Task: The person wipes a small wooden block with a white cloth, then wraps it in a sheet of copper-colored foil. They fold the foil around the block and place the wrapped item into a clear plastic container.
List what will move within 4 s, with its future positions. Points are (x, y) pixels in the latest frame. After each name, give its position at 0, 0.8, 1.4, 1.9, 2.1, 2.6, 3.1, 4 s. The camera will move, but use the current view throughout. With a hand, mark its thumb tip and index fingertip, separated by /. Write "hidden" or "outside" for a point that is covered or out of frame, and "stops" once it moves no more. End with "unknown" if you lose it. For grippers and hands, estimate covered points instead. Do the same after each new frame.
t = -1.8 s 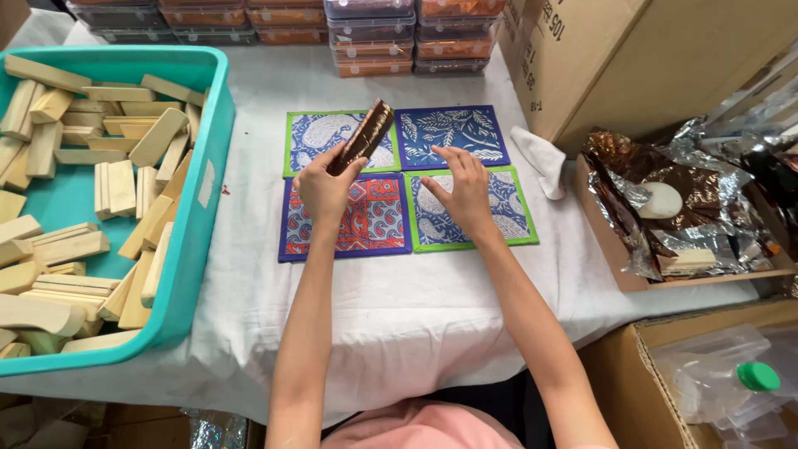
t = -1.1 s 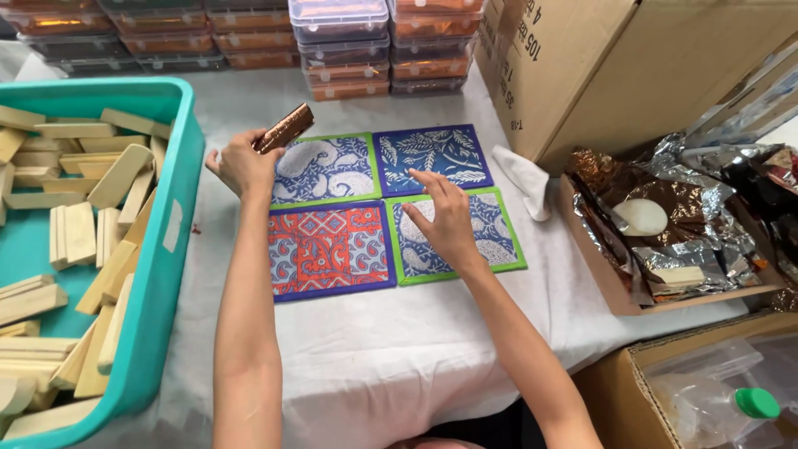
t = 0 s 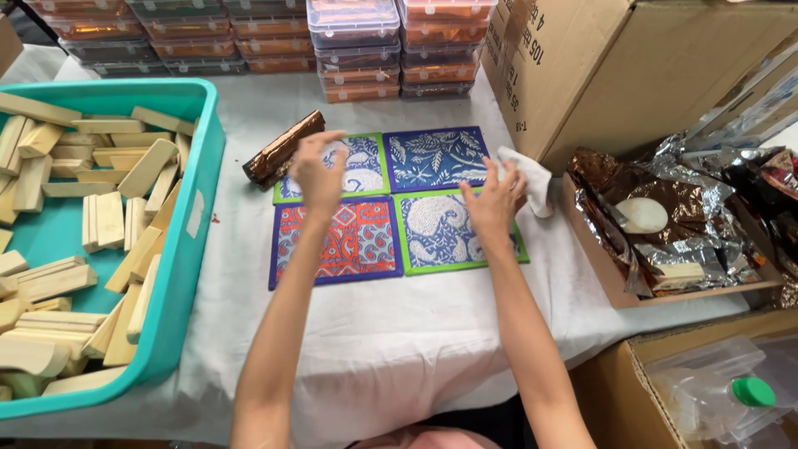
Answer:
white cloth: (530, 178) (490, 152) (409, 212) (435, 197) (439, 196) (443, 193) (446, 188) (454, 184)
small wooden block: (91, 223) (91, 223) (91, 223) (91, 223) (91, 223) (91, 223) (91, 223) (100, 195)
small wooden block: (110, 220) (110, 220) (110, 220) (110, 220) (110, 220) (110, 220) (110, 220) (120, 197)
left hand: (346, 149)/(341, 135) (393, 197)/(392, 183) (388, 202)/(366, 172) (477, 291)/(492, 278) outside outside (391, 281)/(401, 277) (139, 221)/(124, 207)
right hand: (460, 187)/(487, 160) (494, 172)/(487, 155) (428, 194)/(423, 194) (452, 185)/(429, 173) (471, 177)/(440, 167) (474, 177)/(444, 165) (474, 176)/(448, 162) (482, 173)/(457, 162)

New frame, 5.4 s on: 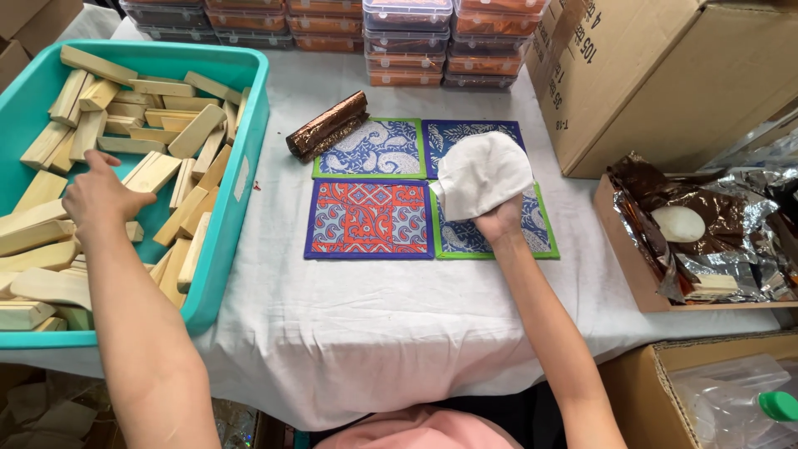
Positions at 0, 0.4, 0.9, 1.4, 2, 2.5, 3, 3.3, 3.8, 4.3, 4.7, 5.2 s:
white cloth: (483, 173) (481, 174) (486, 170) (516, 168) (511, 165) (506, 164) (458, 162) (467, 162) (443, 180) (476, 169) (467, 156) (444, 191)
small wooden block: (142, 170) (134, 159) (204, 30) (429, 185) (426, 181) (426, 179) (461, 204) (468, 209) (434, 153) (463, 191) (468, 183) (427, 178)
small wooden block: (156, 176) (146, 166) (226, 48) (439, 201) stops
left hand: (150, 198)/(104, 163) (139, 188)/(106, 160) (213, 99)/(191, 63) (426, 211)/(414, 178) (408, 183)/(404, 178) (415, 188)/(408, 177) (450, 200)/(447, 195) (469, 226)/(456, 195) (441, 196)/(423, 154) (446, 196)/(444, 181) (467, 218)/(453, 173) (442, 191)/(414, 149)
right hand: (513, 165)/(487, 154) (514, 164)/(487, 152) (519, 160)/(494, 147) (547, 159)/(526, 140) (540, 157)/(518, 143) (534, 157)/(511, 143) (486, 164)/(469, 156) (487, 160)/(471, 156) (452, 172)/(442, 161) (492, 157)/(478, 156) (480, 167)/(459, 160) (455, 172)/(442, 171)

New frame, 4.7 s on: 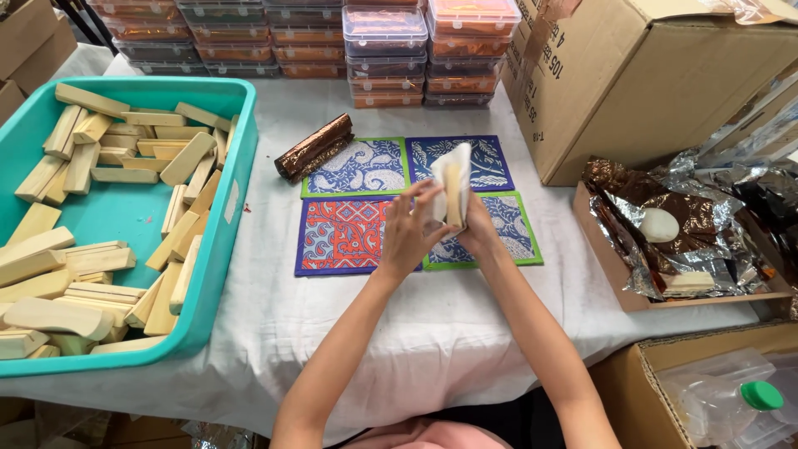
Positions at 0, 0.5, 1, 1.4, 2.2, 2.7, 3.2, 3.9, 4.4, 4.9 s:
white cloth: (453, 172) (433, 206) (466, 180) (451, 183) (431, 197) (464, 175) (452, 175) (430, 192) (445, 193) (449, 175)
small wooden block: (453, 197) (413, 193) (465, 222) (457, 233) (412, 186) (463, 213) (464, 216) (425, 174) (425, 197) (454, 210)
left hand: (455, 231)/(439, 188) (430, 206)/(400, 167) (446, 231)/(450, 216) (463, 265)/(461, 224) (442, 219)/(399, 163) (447, 223)/(450, 196) (460, 242)/(456, 217) (434, 213)/(416, 173) (421, 199)/(411, 174) (446, 234)/(445, 201)
right hand: (465, 182)/(445, 176) (441, 188)/(430, 187) (486, 173)/(474, 172) (473, 178)/(458, 175) (436, 191)/(424, 188) (483, 173)/(471, 172) (482, 176)/(461, 174) (440, 190)/(430, 178) (453, 182)/(444, 181) (470, 178)/(456, 178)

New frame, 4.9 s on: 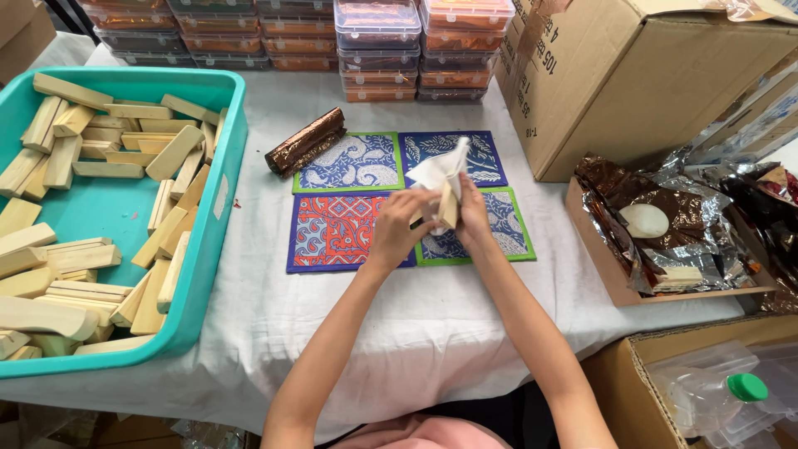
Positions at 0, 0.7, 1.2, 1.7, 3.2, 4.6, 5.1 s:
white cloth: (443, 170) (437, 189) (461, 167) (434, 172) (441, 178) (454, 174) (446, 185)
small wooden block: (448, 205) (423, 192) (456, 204) (447, 208) (423, 197) (433, 190) (420, 192)
left hand: (440, 229)/(439, 195) (421, 205)/(410, 175) (440, 220)/(440, 206) (441, 227)/(422, 174) (428, 211)/(414, 191) (431, 208)/(422, 178) (416, 194)/(403, 196)
right hand: (463, 173)/(450, 172) (447, 175)/(435, 178) (480, 167)/(471, 161) (454, 174)/(444, 165) (455, 173)/(446, 169) (466, 167)/(457, 162) (450, 175)/(444, 174)

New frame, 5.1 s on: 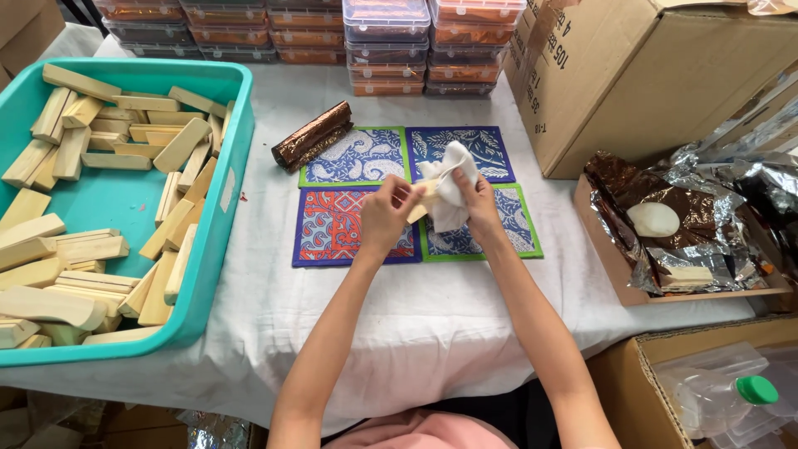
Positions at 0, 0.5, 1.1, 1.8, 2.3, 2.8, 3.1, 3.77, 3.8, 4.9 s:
white cloth: (453, 182) (444, 171) (451, 179) (442, 178) (439, 183) (461, 168) (462, 162) (433, 182) (438, 180) (457, 179)
small wooden block: (426, 188) (447, 211) (424, 171) (444, 209) (413, 186) (449, 204) (457, 202) (409, 181) (413, 179) (441, 152)
left hand: (422, 190)/(410, 193) (444, 221)/(438, 201) (421, 186)/(402, 159) (448, 226)/(436, 177) (425, 198)/(407, 160) (449, 219)/(457, 191) (458, 223)/(448, 178) (434, 211)/(392, 153) (432, 207)/(394, 154) (434, 219)/(404, 163)
right hand: (457, 172)/(450, 171) (457, 173)/(445, 171) (456, 171)/(447, 171) (447, 180)/(443, 170) (443, 180)/(436, 182) (471, 169)/(466, 163) (475, 166)/(464, 163) (434, 184)/(427, 184) (440, 181)/(433, 181) (461, 169)/(453, 168)

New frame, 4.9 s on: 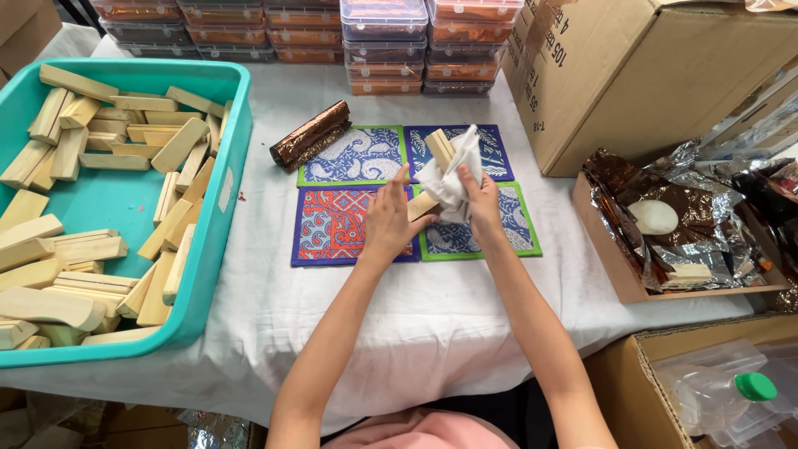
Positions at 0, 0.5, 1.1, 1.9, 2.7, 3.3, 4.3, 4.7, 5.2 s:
white cloth: (456, 177) (449, 179) (465, 162) (433, 183) (466, 165) (425, 185) (449, 167) (424, 186) (452, 185)
small wooden block: (440, 151) (419, 184) (418, 185) (418, 185) (418, 185) (418, 185) (418, 185) hidden hidden
small wooden block: (421, 206) (386, 159) (458, 208) (419, 164) (459, 208) (408, 168) (459, 220) (407, 172) (434, 190)
left hand: (434, 218)/(403, 162) (387, 172)/(379, 167) (453, 222)/(446, 203) (436, 205)/(389, 154) (451, 227)/(450, 199) (435, 208)/(399, 156) (460, 237)/(461, 203) (435, 213)/(419, 168) (423, 191)/(419, 172)
right hand: (461, 167)/(453, 167) (455, 172)/(448, 174) (477, 161)/(466, 159) (442, 177)/(434, 173) (481, 162)/(472, 161) (428, 184)/(419, 180) (458, 171)/(458, 165) (428, 188)/(423, 177) (459, 170)/(451, 175)

